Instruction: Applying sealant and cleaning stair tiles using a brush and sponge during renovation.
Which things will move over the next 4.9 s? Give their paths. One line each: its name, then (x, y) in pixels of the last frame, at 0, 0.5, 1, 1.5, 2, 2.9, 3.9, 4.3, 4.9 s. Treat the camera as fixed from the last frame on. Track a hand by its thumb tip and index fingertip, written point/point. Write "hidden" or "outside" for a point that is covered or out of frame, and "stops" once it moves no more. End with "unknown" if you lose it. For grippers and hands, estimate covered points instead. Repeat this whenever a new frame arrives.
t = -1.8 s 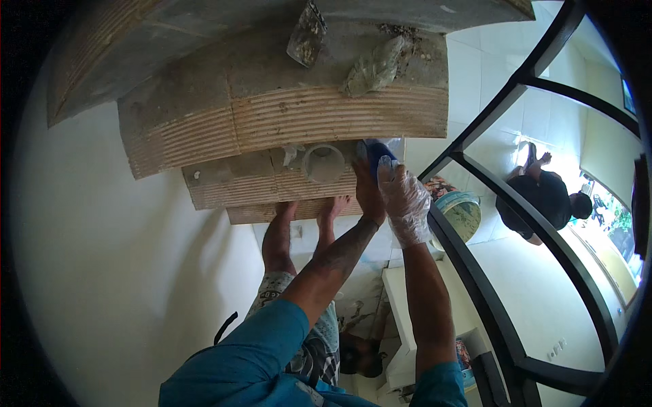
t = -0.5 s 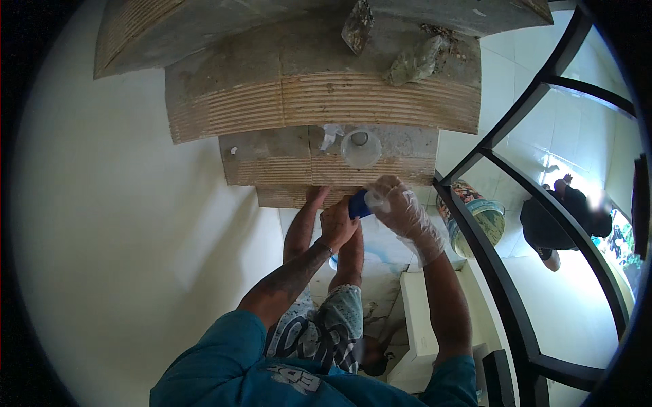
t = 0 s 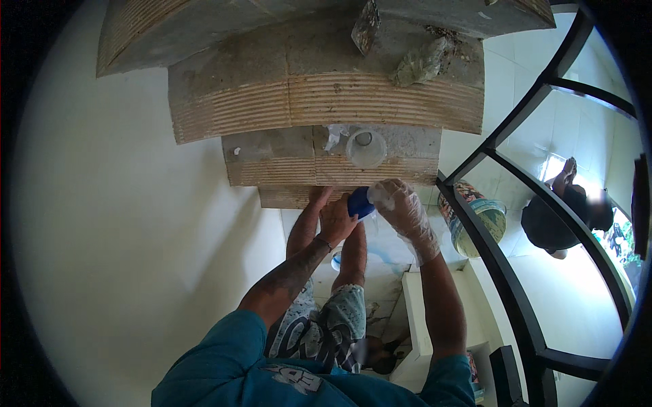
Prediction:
blue plastic bottle: (359, 203) (354, 202) (355, 204) (357, 199) (371, 198) (377, 195) (366, 193) (351, 193) (345, 188)
white bottle cap: (374, 195) hidden hidden hidden (405, 153) stops
stained metal scraper blade: (366, 28) (366, 28) (366, 28) (366, 28) (366, 28) (366, 28) (366, 28) (366, 28) (329, 39)
left hand: (357, 217)/(350, 196) (351, 206)/(343, 188) (351, 204)/(341, 193) (349, 211)/(346, 188) (360, 208)/(363, 185) (367, 205)/(373, 185) (355, 202)/(362, 182) (332, 201)/(342, 183) (328, 220)/(328, 182)
right hand: (378, 201)/(380, 185) (387, 208)/(393, 197) (378, 207)/(377, 201) (405, 179)/(412, 171) (397, 202)/(401, 189) (400, 214)/(403, 207) (434, 177)/(441, 175) (384, 46)/(400, 23) (355, 39)/(375, 17)

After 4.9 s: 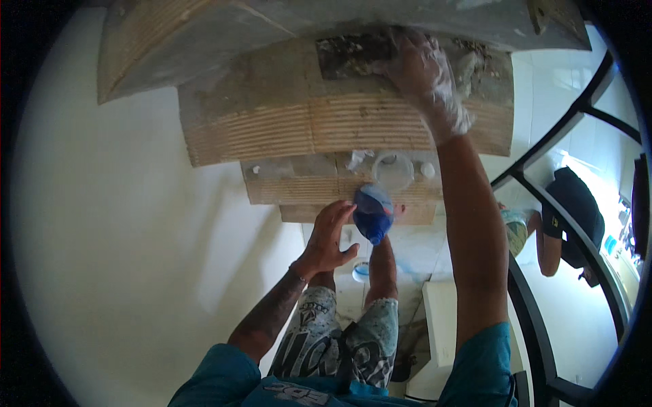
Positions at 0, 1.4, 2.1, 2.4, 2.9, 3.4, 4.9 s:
blue plastic bottle: (373, 213) (392, 221) stops
stained metal scraper blade: (354, 56) (401, 272) (398, 270) (399, 269) (397, 268) (397, 261) (397, 261)
left hand: (355, 245)/(356, 208) (375, 247)/(386, 237) (373, 246)/(386, 235) (375, 246)/(388, 237) (374, 246)/(387, 236) (368, 232)/(390, 209) (374, 238)/(389, 217)
right hand: (380, 54)/(400, 29) (399, 275)/(405, 270) (397, 270)/(402, 264) (396, 265)/(397, 260) (392, 263)/(394, 258) (394, 259)/(407, 237) (397, 254)/(398, 248)

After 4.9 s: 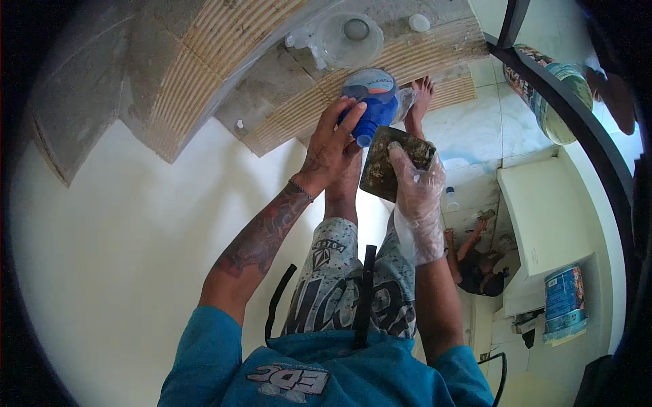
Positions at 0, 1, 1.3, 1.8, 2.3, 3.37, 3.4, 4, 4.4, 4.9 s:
blue plastic bottle: (369, 104) (374, 105) (369, 103) (359, 103) (361, 109) (362, 113) (363, 113) (367, 120) (369, 126) (366, 129)
stained metal scraper blade: (394, 163) (435, 159) (469, 119) outside stops
left hand: (365, 140)/(364, 105) (365, 145)/(367, 106) (364, 142)/(358, 105) (362, 147)/(350, 103) (352, 130)/(350, 98) (356, 120)/(338, 99) (357, 120)/(337, 99) (358, 122)/(341, 104) (361, 124)/(345, 114) (358, 125)/(341, 116)
right hand: (394, 153)/(398, 143) (443, 143)/(436, 134) (495, 114)/(477, 102) outside (376, 137)/(375, 91) (353, 114)/(371, 84) (353, 114)/(371, 85) (358, 115)/(376, 90) (360, 116)/(378, 101) (357, 119)/(377, 97)

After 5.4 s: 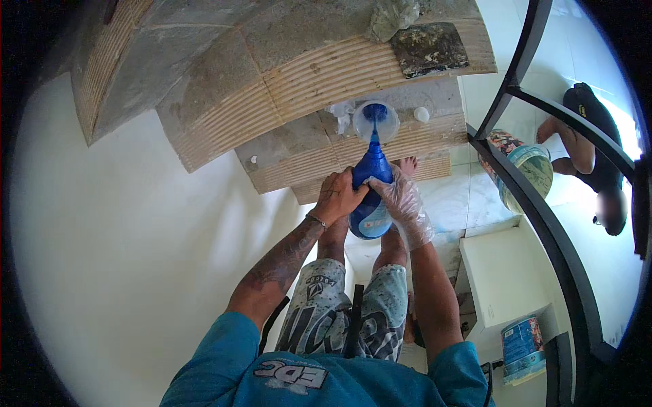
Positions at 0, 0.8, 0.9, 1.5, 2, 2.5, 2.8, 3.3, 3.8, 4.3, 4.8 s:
blue plastic bottle: (371, 189) (371, 184) (371, 179) (375, 169) (405, 199) (412, 205) (416, 204) (436, 193) (459, 141) stops
white bottle cap: (422, 115) (422, 115) (422, 115) (428, 117) (430, 196) (438, 203) (443, 208) (460, 197) (481, 164) (476, 159) (476, 159)
crumpled dirty plastic wrap: (392, 18) (392, 18) (392, 18) (392, 18) (392, 18) (392, 18) (392, 18) (392, 18) (392, 18) (392, 18) outside
left hand: (364, 186)/(352, 177) (362, 184)/(350, 172) (361, 183)/(350, 169) (363, 184)/(355, 162) (390, 209)/(391, 185) (393, 208)/(397, 189) (401, 207)/(397, 191) (419, 194)/(422, 181) (449, 145)/(457, 130) (338, 148)/(328, 136) (382, 7)/outside
right hand: (372, 180)/(383, 169) (370, 179)/(384, 163) (369, 181)/(384, 161) (418, 123)/(424, 110) (431, 207)/(429, 186) (431, 218)/(440, 202) (434, 221)/(442, 200) (455, 211)/(466, 196) (467, 161)/(485, 152) (465, 162)/(492, 154) (424, 193)/(446, 181)

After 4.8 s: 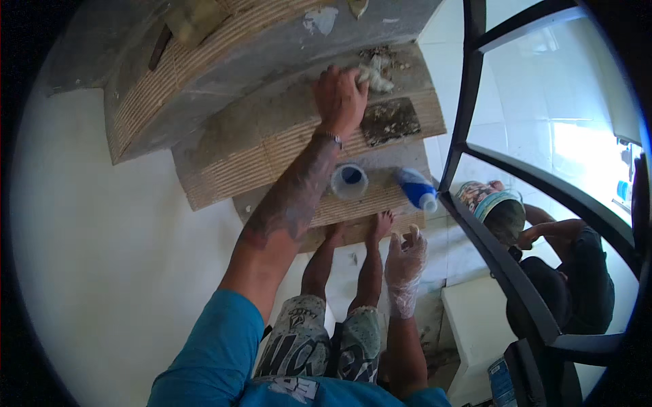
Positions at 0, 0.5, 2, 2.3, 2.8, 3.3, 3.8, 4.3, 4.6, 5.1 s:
clear plastic cup: (348, 181) (348, 181) (356, 180) (358, 185) (358, 185) (359, 191) (289, 247) (177, 223) (107, 183) (63, 165)
crumpled dirty plastic wrap: (373, 76) (376, 92) stops
clear plastic scrap: (335, 177) (339, 180) (392, 161) (392, 161) (392, 161) (392, 161) hidden hidden hidden hidden
left hand: (366, 87)/(354, 70) (333, 173)/(333, 181) (347, 193)/(337, 191) (350, 194)/(348, 194) (328, 224)/(327, 228) (317, 253)/(310, 240) (298, 270)/(270, 205) (204, 262)/(169, 191) (125, 212)/(108, 167) (81, 174)/(63, 163)
right hand: (396, 238)/(414, 227) (383, 265)/(394, 256) (388, 250)/(392, 250) (393, 239)/(396, 248) (387, 222)/(388, 220) (376, 195)/(375, 192) (297, 223)/(287, 211) (174, 174)/(187, 156) (300, 42)/(317, 37) (390, 122)/(383, 115)

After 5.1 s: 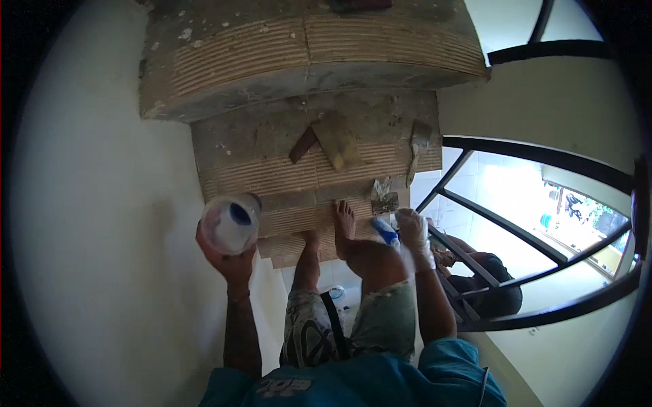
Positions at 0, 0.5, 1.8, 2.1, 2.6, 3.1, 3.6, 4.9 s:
clear plastic cup: (231, 223) (225, 179) (228, 169) stops
stained metal scraper blade: (385, 203) (365, 208) (443, 215) (389, 90) (353, 23) (352, 8) (353, 23) (335, 1)
dark red folded sandpaper: (362, 4) (362, 4) (362, 4) (362, 4) (362, 4) (362, 4) (338, 29) (372, 46)
left hand: (255, 233)/(206, 215) (242, 186)/(212, 180) (281, 236)/(249, 224) (272, 277)/(254, 276) (262, 286)/(253, 292) (288, 238)/(280, 239) (312, 225)/(309, 224) (314, 224)/(311, 223)
right hand: (400, 220)/(397, 215) (393, 204)/(400, 208) (436, 218)/(439, 215) (417, 108)/(393, 81) (375, 15)/(365, 4) (367, 4)/outside (362, 39)/(347, 8) (347, 14)/outside

